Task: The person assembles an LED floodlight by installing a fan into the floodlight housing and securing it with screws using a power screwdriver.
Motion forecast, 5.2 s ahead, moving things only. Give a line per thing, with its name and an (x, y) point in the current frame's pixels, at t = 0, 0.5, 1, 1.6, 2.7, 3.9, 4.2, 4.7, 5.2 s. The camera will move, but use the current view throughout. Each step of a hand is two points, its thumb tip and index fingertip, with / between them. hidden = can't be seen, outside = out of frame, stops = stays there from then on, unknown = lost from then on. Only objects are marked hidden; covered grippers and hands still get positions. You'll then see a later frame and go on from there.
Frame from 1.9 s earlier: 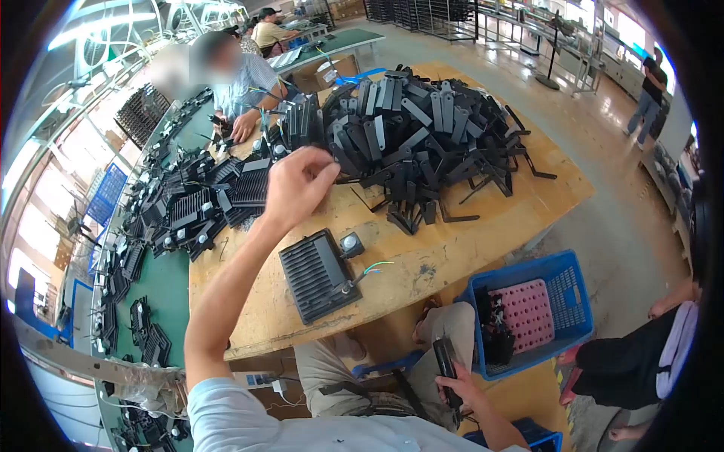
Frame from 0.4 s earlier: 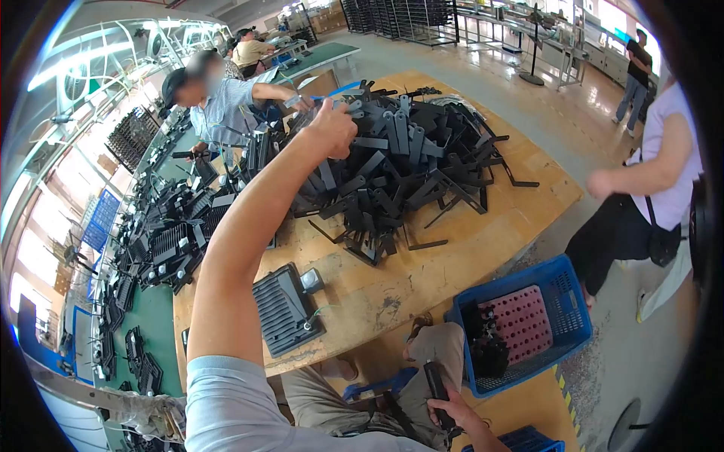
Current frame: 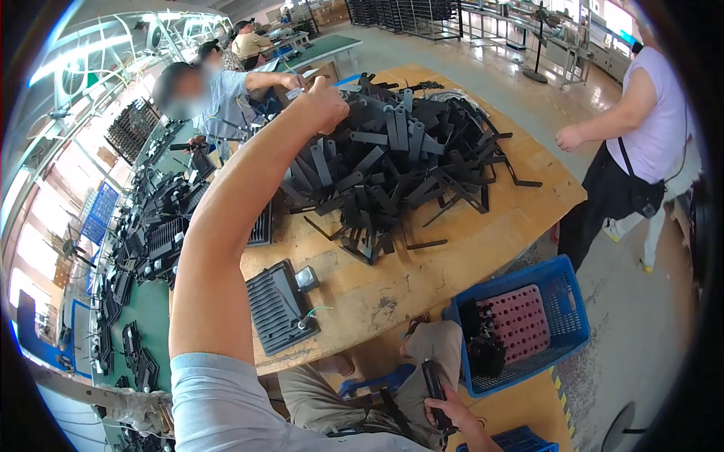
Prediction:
black power screwdriver: (437, 395) (436, 397) (435, 392) (434, 394) (433, 391) (420, 390) stops
black finned floodlight housing: hidden hidden hidden hidden hidden (148, 292) (148, 292) (148, 292) (215, 265)
left hand: (324, 129)/(322, 123) (332, 109)/(335, 108) (306, 116)/(307, 111) (331, 94)/(315, 105) (420, 100)/(416, 96) (274, 349)/(268, 347) (277, 352)/(277, 332) (251, 332)/(231, 303) (226, 267)/(210, 258)
right hand: (425, 402)/(430, 394) (425, 402)/(429, 393) (425, 399)/(426, 394) (424, 399)/(427, 396) (425, 399)/(428, 393) (412, 395)/(414, 386) stops

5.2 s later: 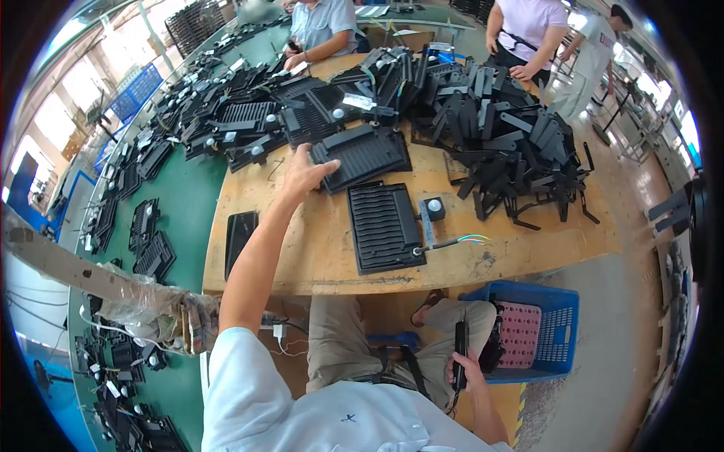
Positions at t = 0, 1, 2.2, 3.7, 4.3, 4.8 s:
black finned floodlight housing: (359, 156) (436, 45) (426, 55) hidden hidden hidden
black finned floodlight housing: (395, 159) (395, 159) (373, 153) (511, 72) (464, 72) (464, 72)
left hand: (339, 166)/(310, 152) (417, 42)/(394, 21) (373, 132)/(367, 126) (504, 80)/(505, 75) (412, 45)/(406, 34) (320, 196)/(322, 189)

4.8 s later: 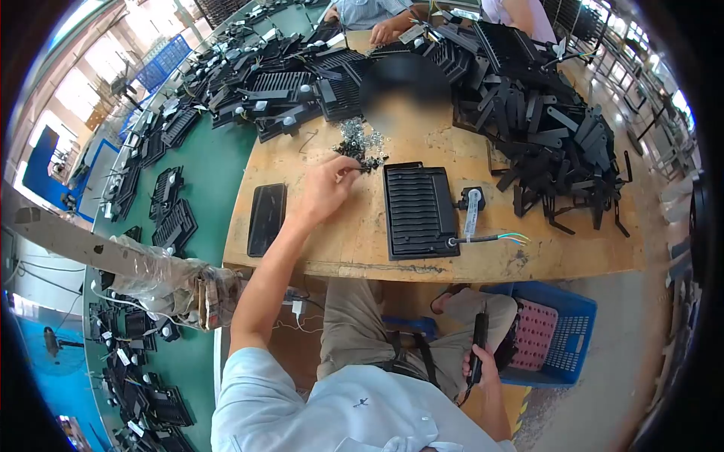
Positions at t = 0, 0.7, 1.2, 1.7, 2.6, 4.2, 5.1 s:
black power screwdriver: (478, 346) (479, 349) (460, 365) (429, 325) (433, 344) (439, 328) (441, 331)
small black screw: hidden hidden hidden (407, 251) (416, 266) (435, 265) (437, 268)
left hand: (355, 173)/(358, 165) (360, 168)/(365, 162) (353, 172)/(360, 168) (397, 249)/(405, 245) (411, 264)/(418, 265) (373, 164)/(378, 158) (360, 159)/(362, 153)
right hand: (475, 346)/(472, 340) (474, 349)/(473, 343) (445, 379)/(456, 362) (410, 358)/(420, 328) (423, 372)/(417, 335) (415, 357)/(432, 340) (416, 358)/(433, 341)

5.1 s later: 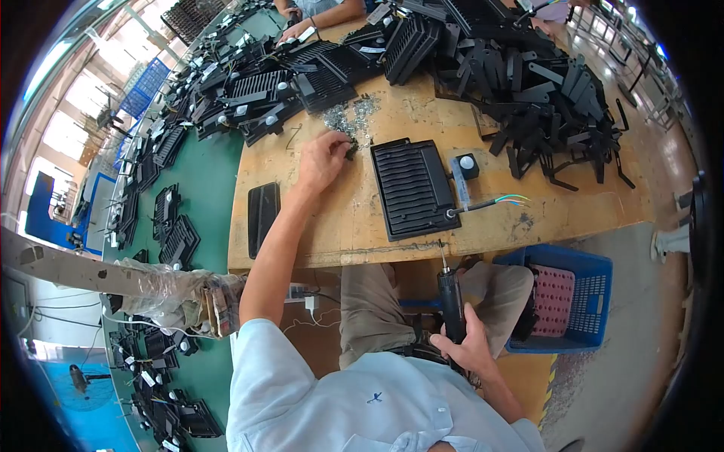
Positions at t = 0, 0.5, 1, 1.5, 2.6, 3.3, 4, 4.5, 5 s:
small black screw: (440, 243) (439, 242) (438, 242) (436, 241) (429, 229) stops
left hand: (345, 145)/(347, 139) (351, 149)/(350, 148) (347, 137)/(346, 131) (413, 205)/(415, 201) (422, 218)/(421, 214) (422, 232)/(426, 222) (423, 235)/(427, 228) (421, 234)/(425, 228) (412, 239)/(420, 217)
right hand: (430, 338)/(446, 318) (432, 339)/(449, 313) (433, 342)/(448, 315) (436, 339)/(445, 315) (427, 327)/(438, 305) stops

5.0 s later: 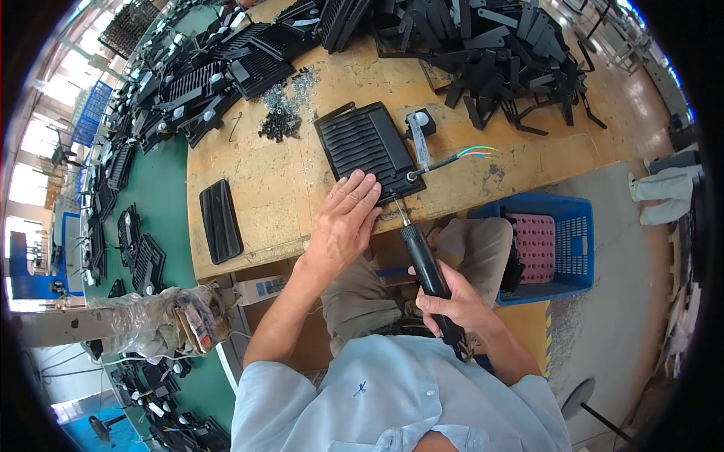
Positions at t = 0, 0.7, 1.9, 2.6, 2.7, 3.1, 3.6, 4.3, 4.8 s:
black power screwdriver: (429, 275) (427, 274) (453, 294) (452, 299) (452, 297) (451, 298) (446, 294) (446, 289) (455, 293)
black floodlight with sensor and wires: (369, 154) (367, 154) (402, 189) (410, 161) (408, 165) (386, 164) stops
left hand: (374, 211)/(378, 186) (374, 210)/(378, 186) (364, 223)/(363, 192) (429, 201)/(422, 152) (420, 189)/(416, 141) (401, 203)/(369, 149) (312, 158)/(310, 153) (313, 112)/(307, 113) (262, 117)/(266, 128)
right hand: (416, 302)/(412, 272) (412, 298)/(410, 271) (437, 319)/(448, 301) (436, 318)/(448, 303) (436, 318)/(448, 303) (436, 320)/(447, 303) (432, 318)/(442, 299) (432, 317)/(442, 296) (443, 325)/(451, 302)

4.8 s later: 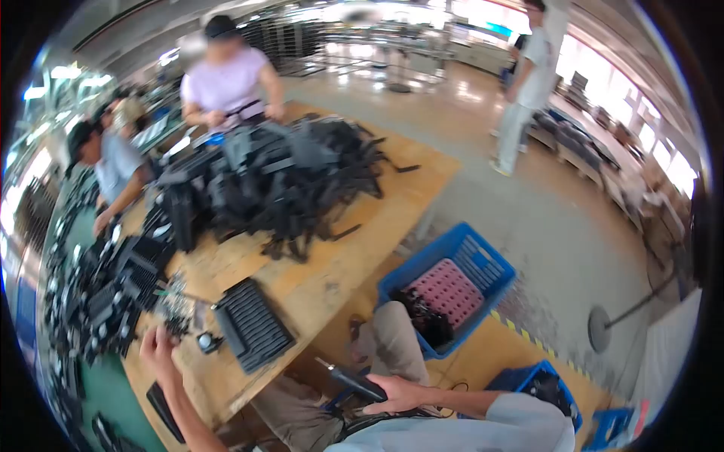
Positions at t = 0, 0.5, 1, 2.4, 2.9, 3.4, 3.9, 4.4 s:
black power screwdriver: (360, 385) (321, 397) (317, 394) (322, 389) (334, 387) (335, 387) (343, 388) (342, 387)
small black screw: hidden hidden (253, 359) (279, 349) (288, 343) (287, 345) (291, 348) (294, 352)
left hand: (159, 326)/(165, 333) (234, 366)/(229, 354) (245, 362)/(254, 355) (200, 363)/(198, 355) (193, 320)/(192, 316) (193, 314)/(188, 312) (233, 363)/(230, 359) (246, 352)/(246, 348)
right hand: (364, 412)/(365, 392) (337, 431)/(324, 399) (328, 429)/(322, 401) (326, 424)/(323, 396) (336, 416)/(331, 393) (335, 417)/(334, 393) (345, 416)/(340, 392) (346, 417)/(344, 394)

